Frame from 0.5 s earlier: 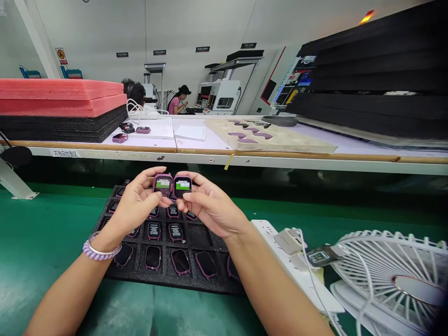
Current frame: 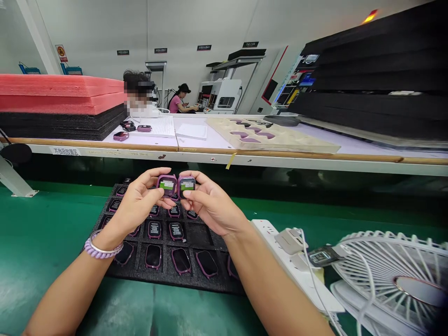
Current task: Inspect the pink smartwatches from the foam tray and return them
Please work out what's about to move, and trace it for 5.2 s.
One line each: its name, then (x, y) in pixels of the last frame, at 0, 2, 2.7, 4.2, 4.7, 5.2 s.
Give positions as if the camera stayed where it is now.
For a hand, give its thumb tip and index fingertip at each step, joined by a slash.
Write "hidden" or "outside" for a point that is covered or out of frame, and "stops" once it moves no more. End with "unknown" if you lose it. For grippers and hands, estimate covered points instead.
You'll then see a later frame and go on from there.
pink smartwatch: (167, 186) hidden (158, 94) (155, 104) (153, 134) (156, 165)
pink smartwatch: (187, 187) (277, 159) (220, 65) (197, 87) (188, 133) (184, 173)
right hand: (179, 194)/(180, 176) (298, 141)/(277, 146) (226, 32)/(194, 59) (185, 121)/(181, 78) (182, 152)/(177, 112) (182, 172)/(176, 148)

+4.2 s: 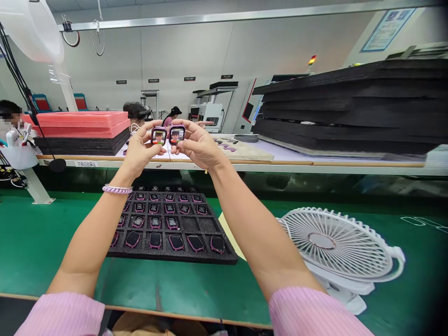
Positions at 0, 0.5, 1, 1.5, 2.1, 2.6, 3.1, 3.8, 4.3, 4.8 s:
pink smartwatch: (159, 136) (157, 151) (159, 169) (160, 171) (152, 167) (168, 180) (178, 188) (195, 221) (192, 227) (192, 227)
pink smartwatch: (177, 135) (175, 151) (175, 170) (176, 171) (187, 170) (204, 183) (217, 194) (214, 215) (209, 221) (205, 227)
pink smartwatch: (114, 239) (114, 239) (114, 239) (114, 239) (114, 239) (114, 239) (114, 239) (114, 239) (114, 239) (128, 232)
left hand: (164, 149)/(161, 123) (164, 162)/(160, 138) (165, 177)/(161, 159) (167, 175)/(161, 160) (152, 174)/(151, 157) unknown
right hand: (174, 145)/(172, 124) (174, 161)/(171, 140) (174, 171)/(171, 159) (173, 173)/(170, 160) (197, 165)/(190, 154) unknown

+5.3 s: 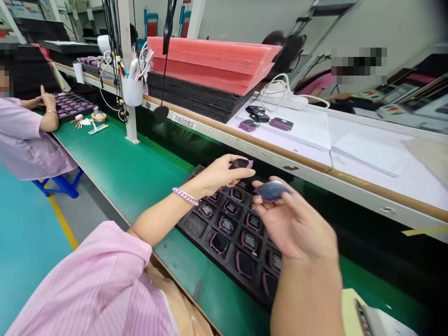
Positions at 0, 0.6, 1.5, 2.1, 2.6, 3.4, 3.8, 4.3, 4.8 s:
pink smartwatch: (242, 165) (301, 169) (374, 191) (419, 193) (429, 194) (427, 195) (405, 190) (393, 191) (388, 195)
pink smartwatch: (272, 190) (407, 177) hidden hidden hidden hidden hidden outside outside
left hand: (254, 174)/(247, 166) (300, 184)/(303, 167) (331, 198)/(315, 170) (349, 199)/(333, 171) (350, 200)/(335, 171) (350, 199)/(333, 169) (351, 198)/(328, 168) (347, 192)/(330, 162) (335, 195)/(336, 168)
right hand: (271, 189)/(268, 181) (382, 198)/(375, 179) outside/(417, 193) unknown

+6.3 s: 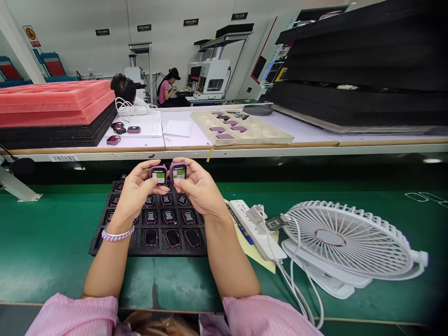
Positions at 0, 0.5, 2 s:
pink smartwatch: (159, 175) (159, 177) (155, 272)
pink smartwatch: (178, 173) (180, 173) (217, 266)
left hand: (162, 177)/(159, 162) (160, 179)/(160, 164) outside/(174, 237)
right hand: (171, 179)/(173, 162) (173, 172)/(173, 162) (203, 275)/(201, 230)

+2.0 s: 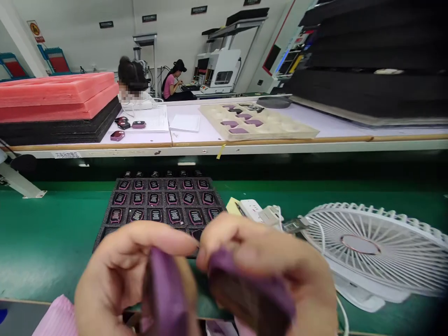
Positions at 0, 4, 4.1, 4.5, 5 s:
pink smartwatch: (167, 291) hidden (124, 189) (137, 175) (148, 178)
pink smartwatch: (251, 294) hidden (205, 180) (159, 175) (167, 176)

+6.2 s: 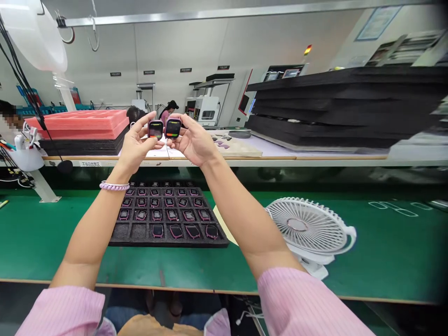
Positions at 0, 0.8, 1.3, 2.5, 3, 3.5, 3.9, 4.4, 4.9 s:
pink smartwatch: (155, 130) (155, 133) (153, 189) hidden hidden (68, 226) (113, 237) (127, 229) (123, 228)
pink smartwatch: (173, 129) (172, 132) (167, 188) hidden hidden (156, 217) (130, 235) (140, 228) (140, 230)
left hand: (158, 140)/(156, 112) (164, 143)/(156, 119) (160, 197)/(155, 177) unknown
right hand: (178, 112)/(170, 118) (170, 142)/(170, 123) (167, 197)/(164, 180) unknown

